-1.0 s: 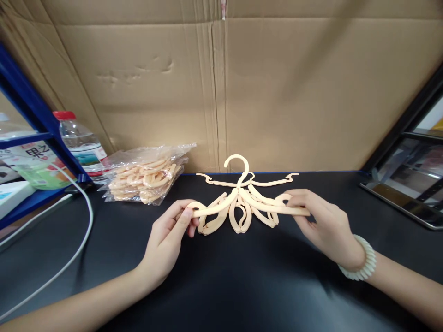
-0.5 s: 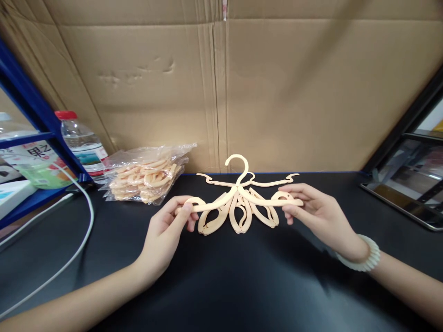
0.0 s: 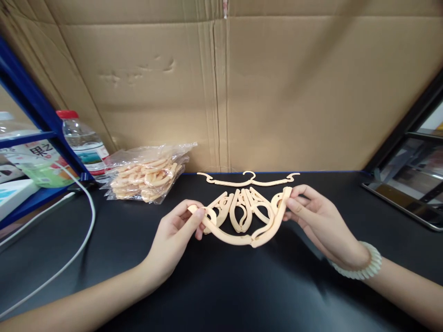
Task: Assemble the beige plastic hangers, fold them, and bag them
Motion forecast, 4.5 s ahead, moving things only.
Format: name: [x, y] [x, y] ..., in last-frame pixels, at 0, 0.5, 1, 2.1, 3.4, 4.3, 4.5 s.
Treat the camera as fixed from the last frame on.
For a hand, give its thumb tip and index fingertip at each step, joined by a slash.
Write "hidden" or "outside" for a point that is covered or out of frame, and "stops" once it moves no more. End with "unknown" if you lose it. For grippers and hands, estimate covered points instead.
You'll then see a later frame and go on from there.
beige folding plastic hanger: [246, 235] [250, 248] [250, 247] [242, 253] [202, 224] [195, 220] [192, 226]
left hand: [205, 209]/[205, 215] [227, 230]/[222, 234] [232, 236]/[230, 240] [233, 235]/[230, 234] [210, 204]/[203, 198] [203, 236]/[211, 204] [193, 253]/[207, 218]
right hand: [287, 200]/[292, 202] [269, 271]/[242, 236] [267, 297]/[242, 259] [266, 285]/[242, 234] [270, 261]/[250, 219] [271, 247]/[252, 227] [270, 246]/[252, 229]

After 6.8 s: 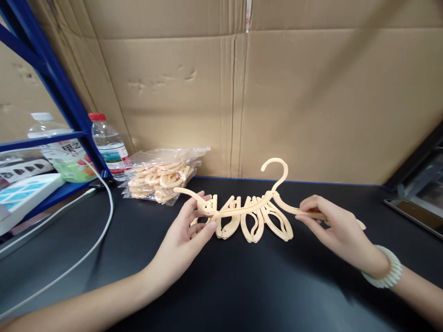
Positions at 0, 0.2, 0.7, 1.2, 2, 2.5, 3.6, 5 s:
beige folding plastic hanger: [269, 197] [265, 202] [250, 205] [248, 202] [252, 257] [254, 254] [249, 271] [296, 214]
left hand: [215, 218]/[207, 193] [220, 229]/[218, 197] [215, 224]/[225, 215] [218, 223]/[222, 216] [221, 223]/[213, 222] [240, 244]/[232, 242] [240, 242]/[234, 246] [230, 260]/[240, 225]
right hand: [299, 214]/[301, 215] [296, 220]/[293, 218] [304, 214]/[292, 210] [315, 214]/[291, 203] [298, 220]/[295, 211] [275, 277]/[253, 257] [279, 311]/[268, 304] [291, 224]/[289, 216]

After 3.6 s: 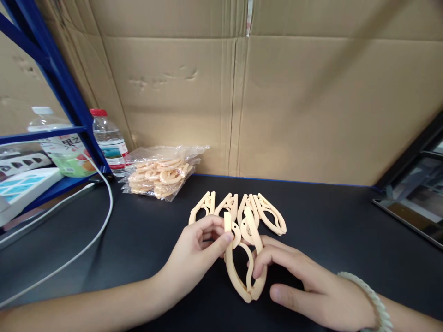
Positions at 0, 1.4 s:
beige folding plastic hanger: [244, 258] [289, 211]
left hand: [237, 234]/[231, 237] [226, 252]/[237, 220]
right hand: [270, 293]/[260, 287] [285, 219]/[283, 213]

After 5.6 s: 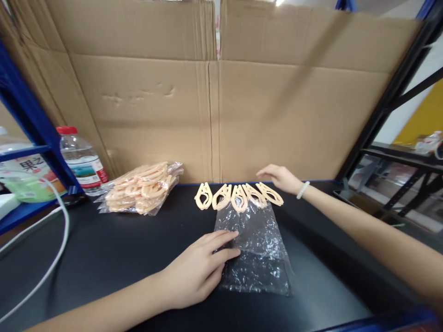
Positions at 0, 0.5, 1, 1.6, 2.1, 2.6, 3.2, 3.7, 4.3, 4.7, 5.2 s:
beige folding plastic hanger: [271, 195] [280, 200] [335, 242] [261, 261] [250, 232] [251, 233] [250, 234] [255, 229] stops
beige folding plastic hanger: [255, 196] [255, 196] [255, 196] [255, 196] [255, 196] [255, 196] [255, 196] [255, 196] [255, 196] [264, 198] [287, 211]
clear plastic bag: [252, 247] [252, 247] [252, 247] [244, 260] [235, 258] [236, 261] [236, 267] [240, 266] [247, 265] stops
left hand: [217, 265]/[242, 255] [218, 264]/[242, 254] [225, 275]/[244, 261] [227, 294]/[253, 260] [228, 297]/[255, 264] [231, 307]/[257, 269] [232, 321]/[265, 277] [232, 322]/[260, 278] [230, 320]/[260, 279] [229, 314]/[256, 271] [230, 313]/[255, 273]
right hand: [266, 172]/[258, 174] [293, 202]/[281, 198] [366, 248]/[359, 241] [293, 317]/[267, 287] [261, 258]/[263, 267] [262, 271]/[253, 258] [261, 283]/[252, 267] [265, 269]/[250, 257] [269, 209]/[253, 203] [271, 198]/[256, 192] [307, 219]/[295, 212]

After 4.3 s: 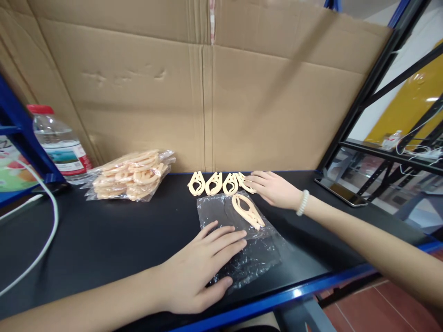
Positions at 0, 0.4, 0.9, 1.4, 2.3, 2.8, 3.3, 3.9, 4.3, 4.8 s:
beige folding plastic hanger: [246, 183] [253, 186] [274, 195] [295, 226] [269, 237] [247, 249] [212, 217] [208, 213] stops
left hand: [226, 281]/[251, 246] [224, 277]/[248, 241] [226, 276]/[247, 243] [227, 274]/[248, 242] [225, 274]/[248, 236] [224, 271]/[247, 229] [223, 273]/[245, 229] [222, 275]/[246, 232] unknown
right hand: [259, 192]/[244, 187] [260, 185]/[247, 180] [291, 199]/[281, 195] [313, 217]/[308, 215] [295, 223]/[288, 215] [273, 284]/[244, 268] [235, 257]/[222, 250] [246, 253]/[229, 250] [244, 180]/[227, 177] [244, 184]/[233, 180]

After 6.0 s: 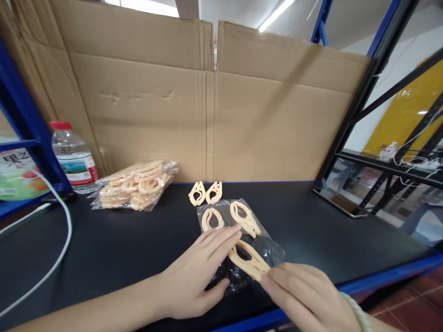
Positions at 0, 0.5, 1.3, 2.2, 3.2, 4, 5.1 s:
beige folding plastic hanger: [250, 261] [218, 224] [214, 217] stops
beige folding plastic hanger: [214, 193] [214, 193] [214, 193] [238, 189] [245, 231] [239, 217] [239, 219]
left hand: [221, 277]/[246, 237] [219, 280]/[242, 235] [219, 283]/[245, 243] [217, 283]/[242, 259] [218, 276]/[245, 240] [218, 278]/[245, 243] [216, 281]/[238, 259]
right hand: [287, 306]/[259, 285] [234, 261]/[224, 258] [249, 209]/[235, 213] [248, 193]/[242, 192] [254, 262]/[252, 258] [248, 243]/[243, 243] [204, 193]/[200, 190]

